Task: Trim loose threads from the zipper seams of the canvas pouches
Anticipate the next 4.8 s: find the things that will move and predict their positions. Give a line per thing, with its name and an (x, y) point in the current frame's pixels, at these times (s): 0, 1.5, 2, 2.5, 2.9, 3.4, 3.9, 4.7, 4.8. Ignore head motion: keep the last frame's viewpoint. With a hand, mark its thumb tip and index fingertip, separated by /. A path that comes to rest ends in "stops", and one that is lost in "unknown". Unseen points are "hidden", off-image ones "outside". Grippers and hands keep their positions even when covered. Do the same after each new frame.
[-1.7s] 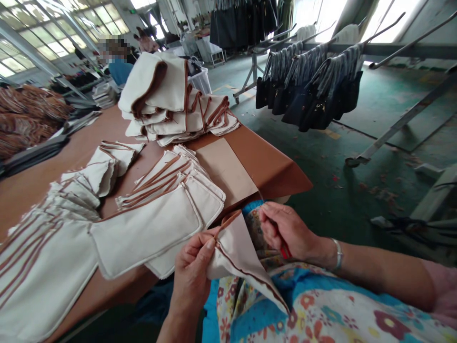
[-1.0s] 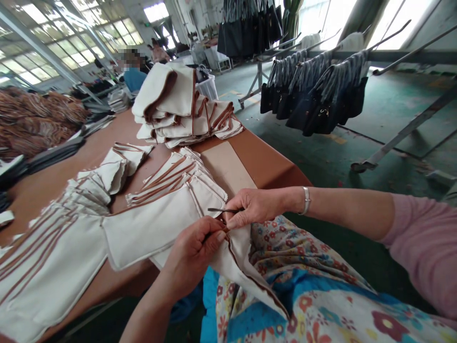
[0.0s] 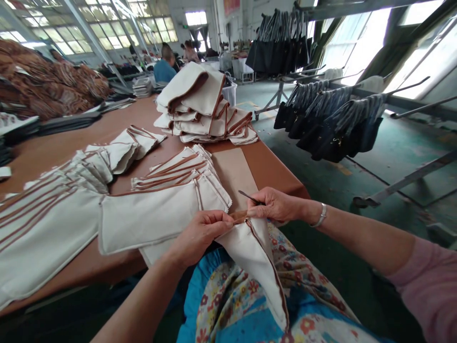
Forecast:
red-handled thread snips: (258, 203) hidden hidden hidden (190, 197) (201, 212) (267, 218) stops
cream canvas pouch with brown zipper: (256, 257) hidden (252, 164) stops
cream canvas pouch with brown zipper: (149, 218) (149, 218) (149, 218) (155, 215) (85, 249) (192, 228) (229, 225) (248, 266) (247, 266)
left hand: (235, 225)/(234, 231) (172, 189)/(175, 184) (182, 190)/(183, 189) (131, 182)/(140, 188) outside (143, 250)/(130, 275) (245, 217)/(230, 233) (243, 233)/(242, 236) (241, 228)/(240, 233)

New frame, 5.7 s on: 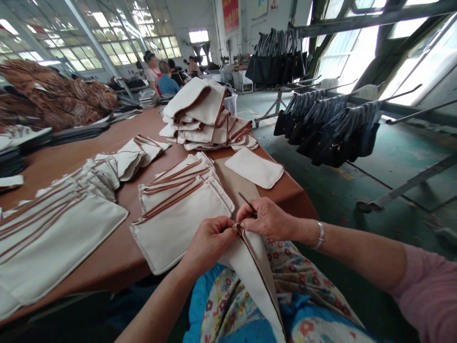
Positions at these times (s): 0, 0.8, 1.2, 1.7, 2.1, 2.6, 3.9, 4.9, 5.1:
red-handled thread snips: (254, 212) (262, 215) (263, 220) (262, 216) (267, 218) (268, 225) (279, 201) (279, 207) (275, 210)
cream canvas pouch with brown zipper: (256, 272) (251, 277) (257, 280) (260, 277) (262, 272) (261, 273) (276, 262) (253, 257) (258, 262)
left hand: (242, 229)/(238, 238) (238, 234)/(232, 246) (240, 238)/(238, 247) (248, 251)/(240, 239) (235, 234)/(237, 228) (238, 235)/(240, 233) (251, 234)/(248, 241) (241, 244)/(239, 237) (249, 244)/(249, 241)
right hand: (243, 225)/(240, 225) (249, 223)/(244, 224) (246, 235)/(250, 236) (246, 226)/(251, 230) (248, 222)/(248, 228) (247, 226)/(244, 231) (267, 213)/(269, 215) (265, 224)/(263, 222) (261, 225)/(258, 224)

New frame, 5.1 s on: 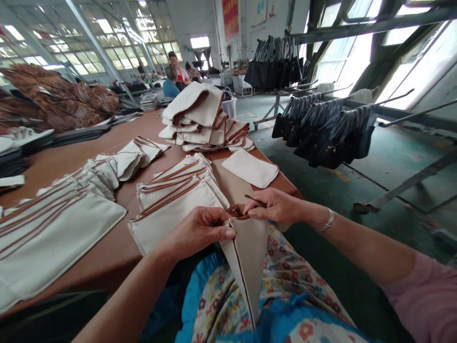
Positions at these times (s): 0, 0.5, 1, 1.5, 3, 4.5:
red-handled thread snips: (263, 205) (246, 228) (250, 213) (245, 208) (256, 202) (255, 212)
cream canvas pouch with brown zipper: (247, 255) (242, 274) (239, 267) (238, 259) (243, 258) (251, 261)
left hand: (236, 235)/(237, 233) (235, 250)/(237, 257) (230, 233)/(232, 243) (228, 223)/(228, 235) (237, 228)/(232, 240) (234, 229)/(234, 236)
right hand: (249, 218)/(247, 218) (240, 236)/(233, 236) (238, 225)/(232, 225) (237, 216)/(237, 219) (244, 214)/(242, 218) (240, 227)/(245, 232)

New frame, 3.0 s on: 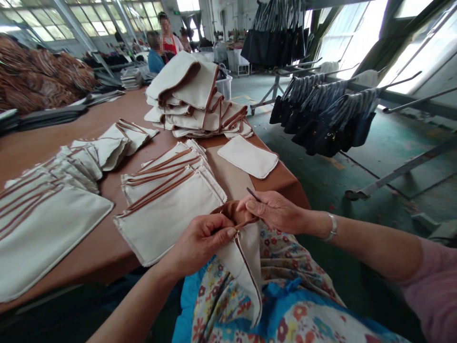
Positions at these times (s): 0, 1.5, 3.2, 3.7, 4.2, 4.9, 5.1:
red-handled thread snips: (260, 201) (257, 211) (219, 161) (197, 179) (202, 178) (261, 208) (259, 202)
cream canvas pouch with brown zipper: (243, 257) (252, 260) (260, 159) stops
cream canvas pouch with brown zipper: (168, 215) (168, 215) (168, 224) (166, 256) outside (243, 275) (242, 271)
left hand: (238, 231)/(232, 242) (234, 231)/(234, 238) (197, 186)/(193, 188) unknown
right hand: (246, 215)/(243, 219) (241, 230)/(247, 233) (210, 167)/(207, 168) (199, 185)/(192, 184) (183, 191)/(177, 187) (245, 222)/(247, 225) (245, 216)/(246, 220)

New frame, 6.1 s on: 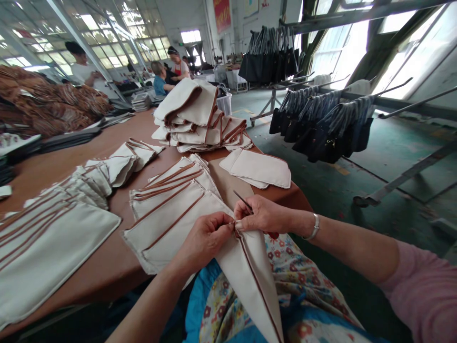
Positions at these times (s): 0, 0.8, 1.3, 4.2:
red-handled thread snips: (254, 212) (253, 213) (253, 227) (256, 218)
cream canvas pouch with brown zipper: (251, 278) (253, 283) (253, 281) (238, 242)
right hand: (238, 230)/(240, 225) (238, 232)/(239, 225) (243, 232)/(245, 236) (246, 242)/(248, 233)

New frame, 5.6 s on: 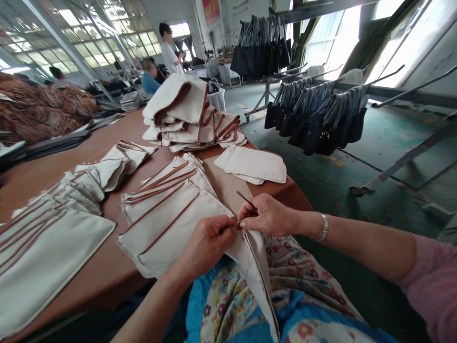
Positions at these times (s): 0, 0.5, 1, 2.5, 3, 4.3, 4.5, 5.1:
red-handled thread snips: (253, 208) (261, 228) (255, 208) (276, 253) (281, 204) (283, 124) (276, 147) (183, 188)
cream canvas pouch with brown zipper: (253, 267) (252, 268) (255, 261) (252, 260) (259, 265) (240, 152) (244, 161) (236, 159)
cream canvas pouch with brown zipper: (179, 238) (179, 238) (179, 238) (179, 238) (179, 238) (179, 238) (191, 237) (188, 242)
left hand: (239, 227)/(239, 239) (246, 227)/(240, 239) (243, 226)/(240, 238) (239, 233)/(238, 233) (240, 235)/(236, 242) (169, 216)/(165, 210) (181, 226)/(178, 217) (192, 231)/(194, 228)
right hand: (243, 227)/(242, 226) (252, 234)/(246, 236) (242, 220)/(252, 226) (253, 237)/(263, 260) (263, 209)/(263, 214) (262, 136)/(259, 139) (267, 155)/(271, 150) (185, 197)/(181, 198)

